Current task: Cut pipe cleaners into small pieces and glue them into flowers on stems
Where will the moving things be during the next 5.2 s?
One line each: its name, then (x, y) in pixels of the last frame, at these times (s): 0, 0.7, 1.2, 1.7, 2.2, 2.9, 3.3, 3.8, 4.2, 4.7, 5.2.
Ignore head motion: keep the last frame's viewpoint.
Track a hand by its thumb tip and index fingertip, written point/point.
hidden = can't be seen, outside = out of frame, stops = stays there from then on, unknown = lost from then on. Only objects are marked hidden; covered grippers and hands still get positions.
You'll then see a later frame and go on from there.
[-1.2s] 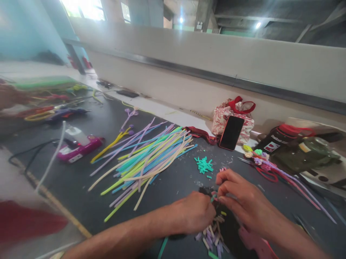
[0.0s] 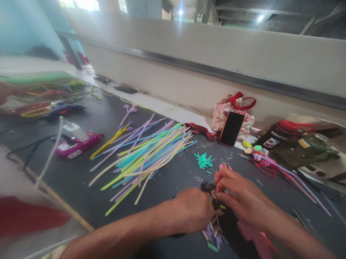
teal pipe cleaner stem with pink flower: (213, 194) (212, 194) (215, 203) (212, 187) (213, 187) (201, 194) (215, 180) stops
left hand: (211, 211)/(204, 217) (210, 206)/(203, 216) (217, 220)/(213, 235) (220, 205)/(218, 216) (218, 197)/(211, 209) (215, 180)/(215, 198) (216, 183)/(214, 191) (216, 179)/(216, 190) (217, 180)/(216, 192) (217, 182)/(213, 194) (213, 185)/(210, 196)
right hand: (220, 193)/(221, 200) (221, 186)/(223, 198) (229, 199)/(217, 179) (219, 194)/(213, 171) (217, 197)/(211, 171) (222, 196)/(215, 172) (224, 187)/(224, 187) (219, 183)/(218, 187) (219, 183)/(219, 188) (217, 182)/(217, 188) (216, 184)/(216, 190)

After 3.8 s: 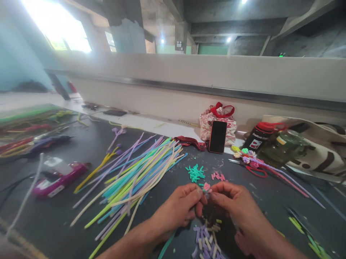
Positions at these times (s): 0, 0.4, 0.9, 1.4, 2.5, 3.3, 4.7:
left hand: (203, 192)/(205, 203) (204, 192)/(206, 205) (205, 194)/(204, 208) (202, 198)/(201, 211) (201, 196)/(203, 210) stops

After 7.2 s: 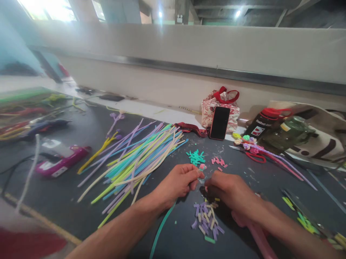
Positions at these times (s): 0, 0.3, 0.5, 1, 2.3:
teal pipe cleaner stem with pink flower: (169, 212) (170, 211) (174, 209) (175, 203) (175, 205)
small pink pipe cleaner piece: (206, 189) (209, 180) (210, 174) (204, 171) (202, 180)
left hand: (202, 172)/(203, 180) (202, 171)/(203, 179) (203, 172)/(202, 179) (203, 171)/(195, 178) (205, 174)/(196, 180)
right hand: (212, 188)/(208, 193) (210, 185)/(209, 190) (209, 177)/(210, 181) (202, 173)/(204, 177) (204, 177)/(208, 184)

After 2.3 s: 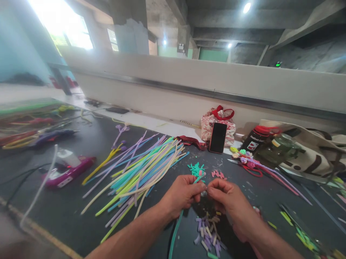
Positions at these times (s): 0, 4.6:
small pink pipe cleaner piece: (205, 191) (213, 193)
left hand: (207, 185)/(200, 191) (212, 192)/(207, 196)

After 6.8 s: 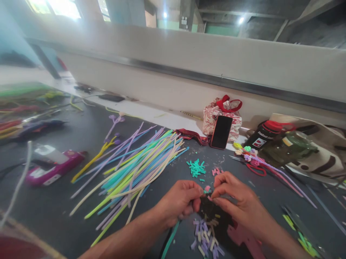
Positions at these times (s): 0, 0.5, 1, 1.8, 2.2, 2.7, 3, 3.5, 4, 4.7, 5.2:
small pink pipe cleaner piece: (210, 198) (209, 194) (209, 194) (208, 192) (208, 191) hidden hidden hidden hidden hidden hidden
left hand: (204, 191)/(201, 197) (205, 192)/(201, 199) (205, 194)/(201, 201) (206, 193)/(202, 200) (207, 193)/(203, 200) (206, 191)/(202, 199) (206, 192)/(201, 199) (204, 193)/(201, 199) (205, 193)/(200, 198) (202, 189)/(202, 193) (205, 184)/(201, 190)
right hand: (217, 198)/(214, 204) (216, 194)/(214, 200) (217, 195)/(214, 203) (216, 191)/(212, 196) (216, 190)/(212, 194) (215, 190)/(210, 193) (215, 190)/(210, 193) (214, 190)/(209, 194) (213, 189)/(208, 192) (223, 187)/(214, 186) (229, 193)/(224, 197)

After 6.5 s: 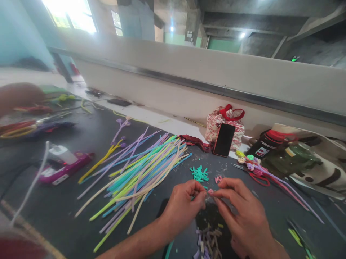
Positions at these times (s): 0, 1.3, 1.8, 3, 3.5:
teal pipe cleaner stem with pink flower: (208, 194) (208, 195) (208, 195) (212, 205) (212, 203)
left hand: (204, 193)/(206, 199) (204, 197)/(207, 202) (203, 196)/(207, 203) (212, 204)/(207, 209) (211, 201)/(206, 207)
right hand: (220, 198)/(215, 198) (218, 198)/(215, 200) (217, 197)/(214, 199) (218, 207)/(213, 204) (217, 205)/(215, 205)

